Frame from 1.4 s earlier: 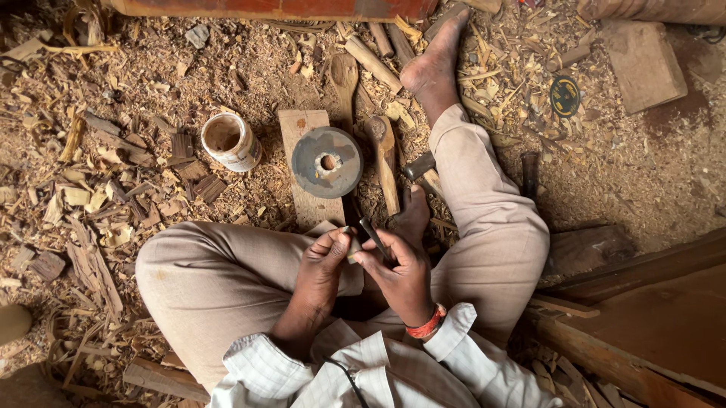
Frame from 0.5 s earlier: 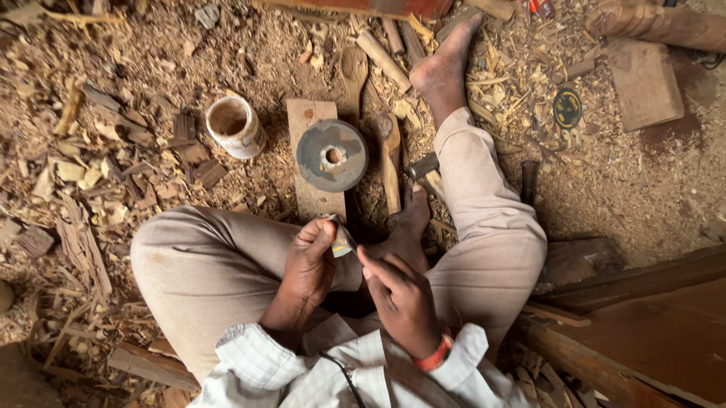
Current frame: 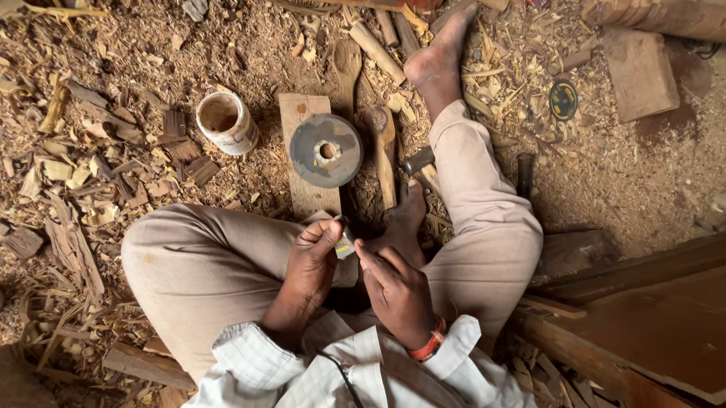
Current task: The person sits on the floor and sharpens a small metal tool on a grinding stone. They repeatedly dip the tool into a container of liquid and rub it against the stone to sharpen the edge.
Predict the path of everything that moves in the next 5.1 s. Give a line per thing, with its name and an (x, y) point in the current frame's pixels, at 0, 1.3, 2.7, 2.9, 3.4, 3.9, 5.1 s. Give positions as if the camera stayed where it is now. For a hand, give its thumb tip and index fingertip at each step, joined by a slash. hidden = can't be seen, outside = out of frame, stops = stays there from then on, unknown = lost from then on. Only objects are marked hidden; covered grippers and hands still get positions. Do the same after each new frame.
small metal chisel: (353, 237) (354, 246) (366, 243) (357, 258) (367, 238) (353, 240) (363, 250)

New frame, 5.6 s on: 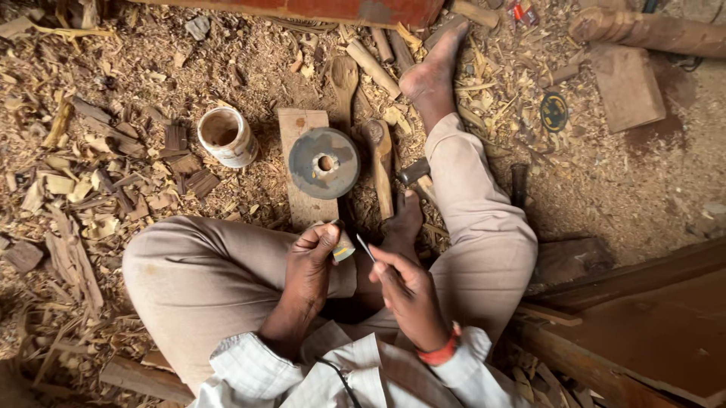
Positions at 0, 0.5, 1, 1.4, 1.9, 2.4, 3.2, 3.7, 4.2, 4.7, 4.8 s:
small metal chisel: (368, 250) (358, 247) (408, 236) (359, 203) (306, 159) (371, 168) (367, 168) (359, 170) (356, 169) stops
white plastic jar: (227, 137) (227, 137) (227, 137) (227, 137) (227, 137) (233, 121) (269, 127) (270, 123) stops
left hand: (332, 230)/(337, 230) (334, 227)/(339, 231) (381, 228)/(366, 204) (346, 241)/(319, 202) (280, 194)/(262, 179) (253, 140)/(206, 105) (278, 149)/(289, 105) (279, 143)/(298, 104) stops
right hand: (377, 270)/(366, 253) (374, 264)/(366, 247) (415, 250)/(408, 231) (368, 210)/(362, 197) (315, 167)/(308, 148) (380, 187)/(378, 173) (377, 185)/(373, 170) (371, 185)/(366, 172) (368, 184)/(362, 173) stops

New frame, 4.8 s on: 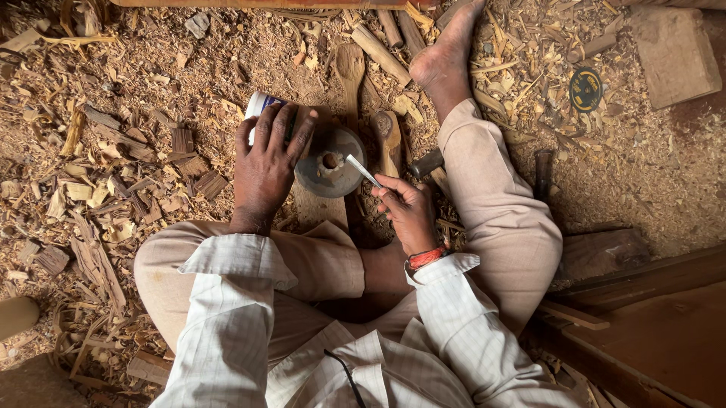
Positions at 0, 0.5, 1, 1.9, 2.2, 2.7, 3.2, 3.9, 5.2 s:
small metal chisel: (368, 175) (336, 170) (318, 162) (323, 179) (311, 160) (312, 159) (313, 159) (328, 189) (310, 152)
white plastic jar: (279, 126) (208, 130) (210, 128) (223, 142) stops
left hand: (285, 147)/(309, 110) (234, 127)/(185, 122) (236, 145)/(185, 117) (341, 245)/(325, 218) (347, 241)/(322, 205) (348, 238)/(323, 204) stops
right hand: (381, 189)/(376, 178) (347, 178)/(341, 169) (326, 164)/(327, 162) (335, 180)/(328, 177) (325, 163)/(317, 159) (328, 160)/(319, 155) (326, 160)/(320, 159) (338, 184)/(330, 182) (326, 154)/(318, 152)

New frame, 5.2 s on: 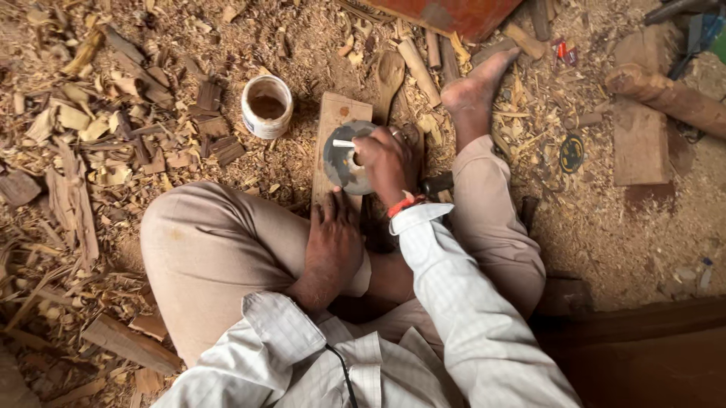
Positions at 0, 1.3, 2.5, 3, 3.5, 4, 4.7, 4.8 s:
small metal chisel: (348, 144) hidden hidden (354, 176) (351, 171) (351, 161) (358, 179) (357, 192)
left hand: (361, 233)/(345, 196) (387, 266)/(373, 249) (385, 259)/(361, 219) stops
right hand: (363, 151)/(356, 146) (385, 165)/(381, 161) (391, 178)/(384, 168) (371, 184)/(357, 175) (371, 181)/(360, 175) (372, 173)/(360, 167) (371, 180)/(361, 173) (374, 198)/(364, 192)

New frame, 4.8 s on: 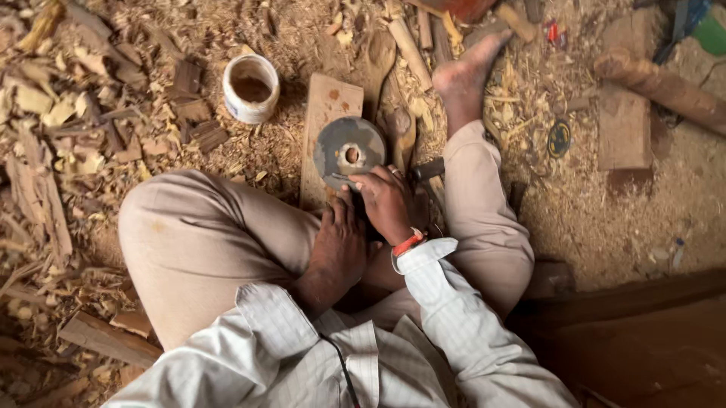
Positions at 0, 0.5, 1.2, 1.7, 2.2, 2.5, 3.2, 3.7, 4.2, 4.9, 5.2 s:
small metal chisel: (346, 179) (349, 114) (394, 243) (397, 273) (394, 275) (392, 275) (310, 303) (309, 244) (316, 238) (319, 241) (315, 244)
small abrasive stone piece with yellow label: hidden hidden hidden hidden hidden hidden hidden hidden (340, 243) (352, 254) (325, 240)
left hand: (377, 245)/(353, 203) (378, 237)/(354, 210) (389, 256)/(387, 227) (388, 280)/(387, 249) (388, 280)/(388, 249) (385, 276)/(385, 247) (326, 240)/(333, 242) (293, 168)/(302, 200) (279, 162)/(295, 195) (278, 166)/(295, 197) (270, 171)/(290, 202)
right hand: (364, 184)/(353, 178) (363, 125)/(358, 116) (397, 251)/(397, 243) (398, 277)/(399, 270) (397, 279)/(396, 274) (397, 280)/(396, 275) (364, 299)/(364, 292) (388, 209)/(389, 202) (345, 253)/(342, 243) (348, 267)/(354, 264) (325, 249)/(331, 245)

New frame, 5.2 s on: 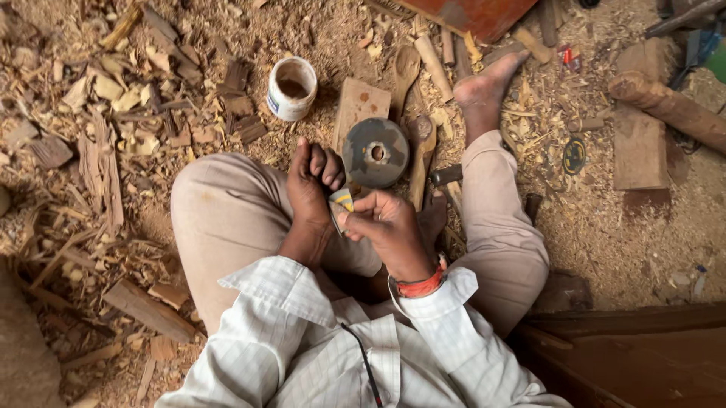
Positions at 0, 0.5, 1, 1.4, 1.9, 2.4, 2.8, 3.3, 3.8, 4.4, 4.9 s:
small abrasive stone piece with yellow label: (343, 207) (353, 217) (360, 251) (342, 195) (351, 230) (352, 239) (348, 216) (367, 234) (351, 239) (347, 236) (381, 246)
left hand: (296, 138)/(312, 170) (305, 134)/(318, 169) (303, 132)/(316, 165) (304, 137)/(317, 171) (308, 131)/(321, 169) (304, 129)/(315, 165) (317, 135)/(327, 172) (314, 133)/(325, 170) (304, 133)/(318, 170) (311, 134)/(322, 175) (302, 133)/(314, 171)
right hand: (343, 215)/(347, 214) (363, 232)/(367, 229) (362, 247)/(367, 244) (345, 214)/(351, 211) (358, 244)/(367, 243) (352, 241)/(363, 243) (347, 225)/(356, 226) (367, 248)/(375, 246) (349, 248)/(361, 248) (347, 248)/(359, 248) (384, 258)/(391, 254)

